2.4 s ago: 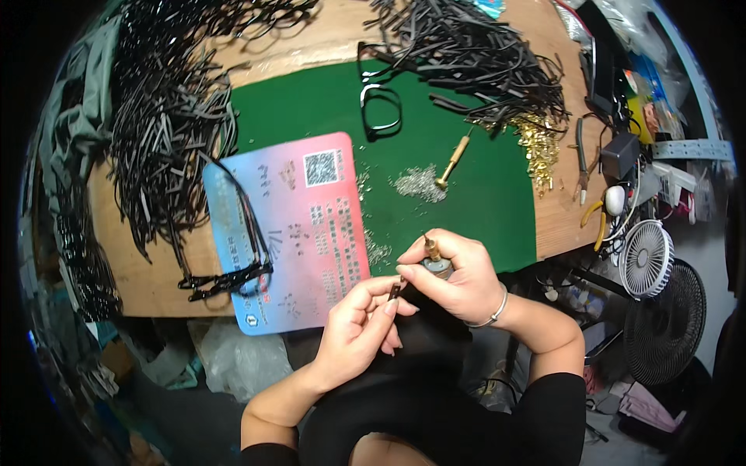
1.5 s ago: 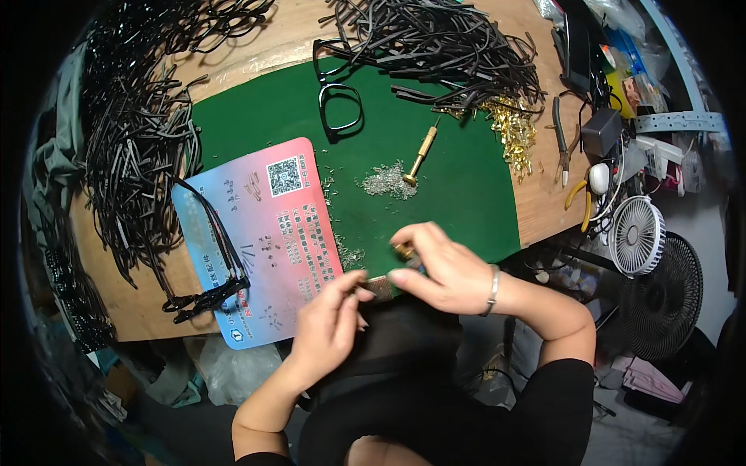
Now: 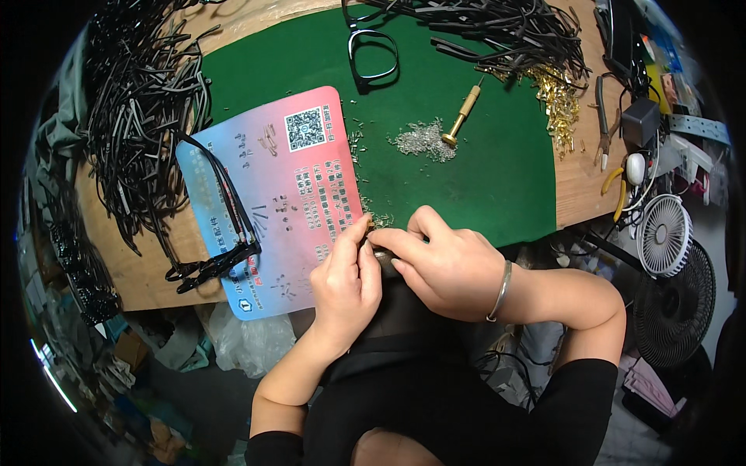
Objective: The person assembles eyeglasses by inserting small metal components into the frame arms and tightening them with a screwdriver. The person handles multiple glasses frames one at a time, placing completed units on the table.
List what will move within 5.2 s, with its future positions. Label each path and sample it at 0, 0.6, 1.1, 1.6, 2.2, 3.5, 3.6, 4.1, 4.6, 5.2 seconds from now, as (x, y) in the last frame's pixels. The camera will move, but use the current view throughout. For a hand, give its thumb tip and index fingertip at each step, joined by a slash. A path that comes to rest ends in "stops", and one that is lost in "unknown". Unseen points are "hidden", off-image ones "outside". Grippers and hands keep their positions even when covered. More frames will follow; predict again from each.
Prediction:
electric screwdriver with brass tip: (402, 247) (394, 244) (428, 242) (443, 225) (516, 111) (462, 230) (440, 235) (450, 235) (430, 220) (451, 188)
black temple arm: (364, 247) (363, 244) (358, 216) (322, 221) (257, 231) (382, 276) (381, 274) (379, 272) (377, 270) (346, 248)
black temple arm: hidden hidden hidden (456, 45) (311, 161) (403, 261) (404, 257) (404, 254) (395, 257) (362, 228)
small gold hinge piece: (369, 231) (369, 220) (365, 202) (321, 188) (236, 165) (384, 257) (383, 253) (378, 256) (377, 263) (349, 239)
small gold hinge piece: hidden hidden hidden hidden hidden hidden hidden (408, 248) (400, 250) (368, 218)
left hand: (364, 242)/(364, 216) (362, 239)/(364, 213) (357, 221)/(355, 190) (432, 51)/(430, 40) (302, 168)/(290, 158) (406, 265)/(416, 245) (407, 263)/(418, 243) (403, 262)/(414, 240) (399, 260)/(407, 234) (356, 238)/(362, 213)
right hand: (405, 266)/(382, 239) (389, 252)/(372, 236) (423, 262)/(407, 225) (437, 241)/(427, 211) (507, 118)/(514, 105) (436, 237)/(436, 222) (416, 240)/(419, 224) (409, 230)/(412, 217) (396, 231)/(396, 234) (441, 217)/(448, 165)

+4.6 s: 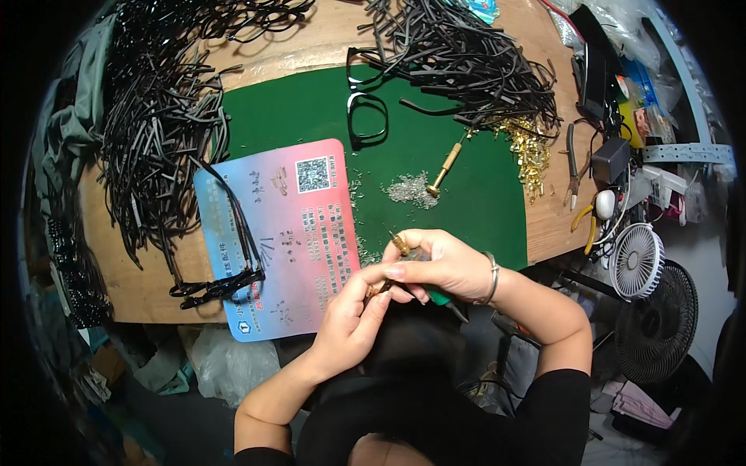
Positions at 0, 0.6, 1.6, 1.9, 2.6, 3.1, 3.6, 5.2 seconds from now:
electric screwdriver with brass tip: (415, 256) (434, 230) (444, 234) (385, 277) (379, 273) (382, 272) (415, 239) (396, 279)
black eyeglass front frame: (365, 98) (365, 98) (365, 98) (365, 98) (365, 98) (365, 98) (365, 98) (354, 295)
black temple arm: (369, 297) (341, 279) (333, 277) (338, 281) (348, 281) (348, 275) (310, 254) (342, 302)
black temple arm: (385, 287) (356, 263) (348, 265) (349, 267) (354, 267) (355, 261) (329, 258) (273, 268)
small gold hinge piece: (369, 291) (344, 271) (336, 270) (340, 272) (350, 273) (350, 268) hidden hidden
small gold hinge piece: (389, 281) (361, 254) (352, 256) (355, 256) (358, 252) (359, 248) hidden hidden
left hand: (388, 289)/(396, 268) (350, 271)/(356, 250) (344, 274)/(350, 255) (348, 270)/(351, 250) (350, 274)/(353, 244) (349, 272)/(354, 244) (326, 266)/(341, 250) (323, 250)/(323, 245)
right hand: (387, 264)/(386, 267) (424, 254)/(431, 210) (437, 251)/(418, 219) (391, 294)/(373, 267) (377, 276)/(360, 270) (375, 280)/(360, 262) (408, 255)/(403, 227) (395, 298)/(382, 265)

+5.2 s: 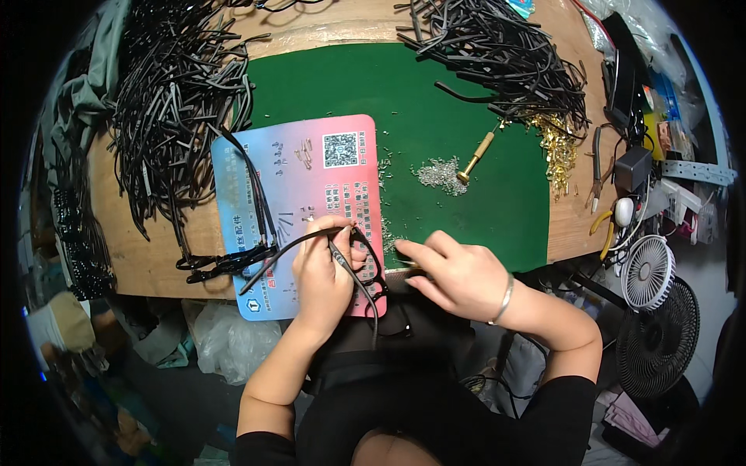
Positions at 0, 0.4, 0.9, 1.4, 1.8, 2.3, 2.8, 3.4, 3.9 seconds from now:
electric screwdriver with brass tip: (417, 266) (449, 255) (450, 246) (429, 258) (410, 245) (406, 244) (403, 244) (404, 241) (438, 241)
black eyeglass front frame: (373, 280) (366, 296) (367, 298) (354, 302) (353, 304) (353, 304) (355, 302) (365, 297) (354, 239)
black temple arm: (359, 285) (371, 297) (367, 301) (361, 300) (359, 299) (363, 300) (366, 298) (367, 298) (308, 272)
black temple arm: (289, 246) (319, 285) (312, 295) (300, 235) (298, 229) (296, 237) (304, 231) (304, 240) (307, 184)
left hand: (344, 230)/(344, 225) (336, 258)/(356, 236) (343, 253)/(355, 241) (347, 244)/(357, 235) (347, 242)/(356, 234) (351, 242)/(357, 234) (346, 245)/(357, 232) (352, 237)/(355, 230) (309, 231)/(305, 191)
right hand: (414, 286)/(404, 250) (443, 273)/(438, 232) (446, 263)/(422, 233) (415, 280)/(391, 257) (400, 271)/(374, 247) (400, 271)/(371, 246) (402, 258)/(385, 239) (400, 255)/(379, 230) (441, 260)/(433, 223)

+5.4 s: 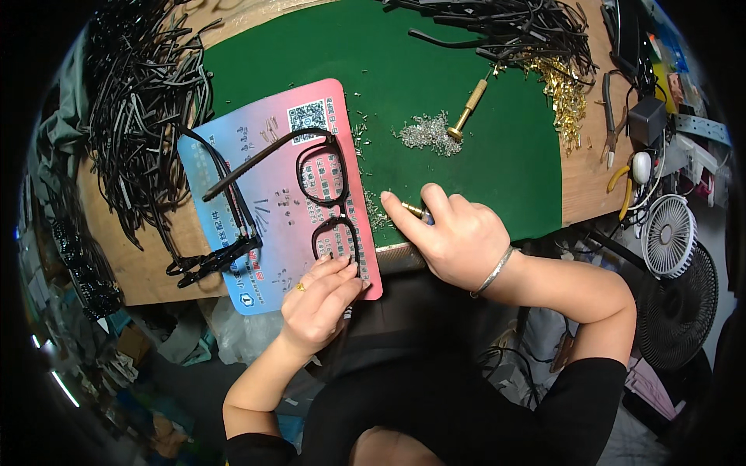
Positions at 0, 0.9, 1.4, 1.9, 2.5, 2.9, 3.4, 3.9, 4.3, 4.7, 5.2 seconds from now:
electric screwdriver with brass tip: (424, 216) (403, 271) (400, 275) (397, 270) (407, 258) (414, 233) (424, 230) (420, 228) (450, 227) (536, 88) (562, 125)
black eyeglass front frame: (330, 210) (333, 211) (329, 208) (330, 206) (336, 215) (327, 383) (231, 258) (228, 252) stops
black temple arm: (342, 324) (329, 344) (321, 342) (323, 342) (286, 336) (248, 336) (238, 174) (227, 179) stops
black temple arm: (260, 156) (265, 150) (253, 146) (248, 142) (250, 87) (233, 296) (246, 165) (243, 174) stops
black temple arm: hidden hidden hidden hidden hidden hidden hidden (98, 184) (69, 201) (303, 232) (358, 245)
left hand: (359, 284)/(356, 280) (349, 277)/(350, 278) (350, 276)/(347, 276) (351, 276)/(350, 277) (365, 293)/(351, 290) (355, 365)/(316, 337) (274, 248)/(259, 229) (111, 186)/(107, 186) (74, 200)/(73, 189) (297, 242)/(294, 220) (360, 253)/(365, 228)
right hand: (425, 228)/(397, 198) (400, 288)/(369, 270) (401, 286)/(366, 270) (392, 283)/(363, 264) (419, 274)/(401, 245) (417, 250)/(401, 220) (424, 245)/(411, 220) (418, 246)/(410, 221) (448, 241)/(441, 218) (528, 92)/(537, 93) (545, 130)/(541, 127)

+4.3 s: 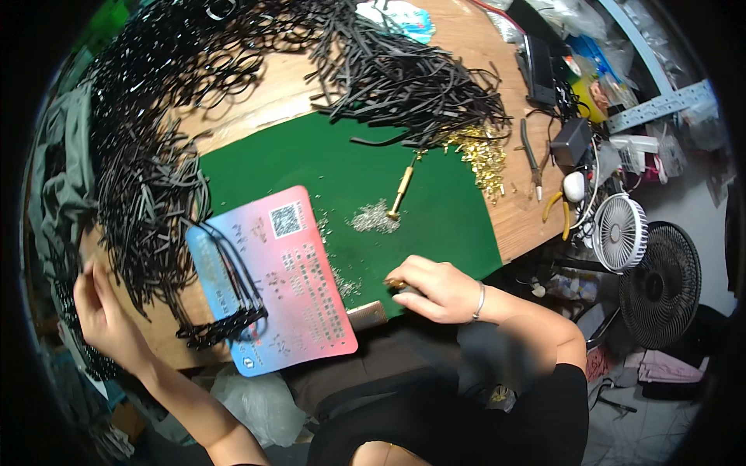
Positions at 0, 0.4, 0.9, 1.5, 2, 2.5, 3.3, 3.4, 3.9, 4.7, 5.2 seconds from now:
electric screwdriver with brass tip: (400, 285) (456, 156) (475, 183) (384, 292) (389, 302) (413, 264) (415, 257) (413, 259) (361, 305) (354, 306) (364, 304)
black temple arm: (93, 266) (288, 301) (330, 308) (349, 335) (369, 346) (334, 313) (328, 308) (328, 309) (328, 309) (330, 309) (339, 299)
small gold hinge piece: hidden hidden hidden (358, 316) (376, 338) (338, 301) (331, 296) (332, 297) (332, 294) (333, 291) (343, 282)
left hand: (100, 266)/(96, 257) (285, 309)/(281, 293) (332, 314)/(333, 295) (348, 342)/(358, 317) (365, 353)/(377, 333) (334, 321)/(338, 296) (329, 315)/(331, 294) (328, 314)/(331, 294) (330, 307)/(328, 290) (332, 306)/(329, 286) (335, 295)/(335, 273)
right hand: (400, 297)/(392, 281) (449, 163)/(458, 160) (460, 192)/(459, 190) (365, 317)/(366, 305) (375, 337)/(372, 326) (413, 279)/(405, 251) (408, 273)/(390, 246) (408, 274)/(387, 246) (364, 321)/(340, 304) (350, 311)/(338, 302) (364, 319)/(349, 288)

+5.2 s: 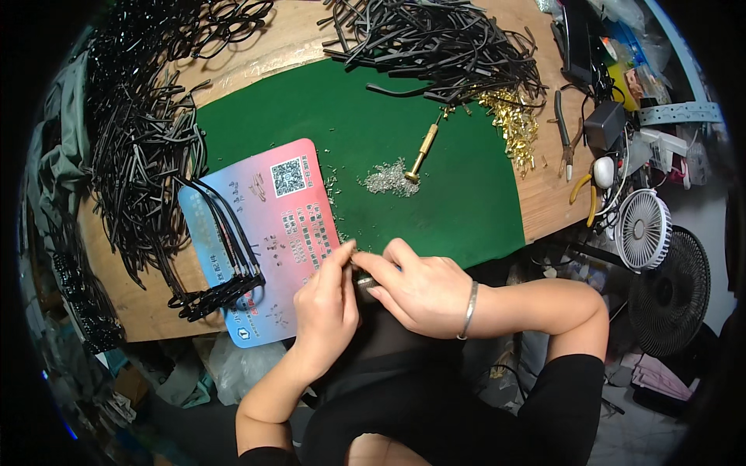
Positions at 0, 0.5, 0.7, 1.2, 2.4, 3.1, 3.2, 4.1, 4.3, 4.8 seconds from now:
electric screwdriver with brass tip: (375, 275) (408, 259) (406, 257) (463, 108) (407, 247) (431, 223) (413, 217) (406, 270) (402, 246) (431, 232)
black temple arm: (347, 268) (336, 278) (331, 283) (318, 295) (346, 299) (350, 291) (346, 293) (350, 303) (351, 306) (326, 288)
black temple arm: (397, 94) (429, 90) (412, 91) (330, 272) (375, 293) (371, 276) (366, 280) (370, 290) (371, 288) (338, 272)
small gold hinge piece: (353, 249) hidden hidden hidden (348, 287) (347, 285) (347, 285) (350, 291) (351, 298) (328, 281)
small gold hinge piece: hidden hidden hidden hidden (384, 281) (361, 216) (361, 216) (371, 281) (377, 280) (343, 260)
left hand: (343, 263)/(345, 239) (426, 92)/(411, 82) (392, 95)/(381, 87) (339, 283)/(347, 266) (373, 290)/(391, 285) (372, 279)/(383, 269) (366, 283)/(379, 269) (371, 291)/(381, 272) (372, 294)/(385, 277) (334, 281)/(340, 255)
right hand: (374, 291)/(360, 256) (401, 275)/(390, 247) (402, 270)/(392, 250) (451, 111)/(459, 108) (382, 275)/(384, 276) (407, 231)/(412, 224) (394, 225)/(397, 215) (375, 268)/(377, 259) (370, 265)/(372, 260) (426, 248)/(422, 216)

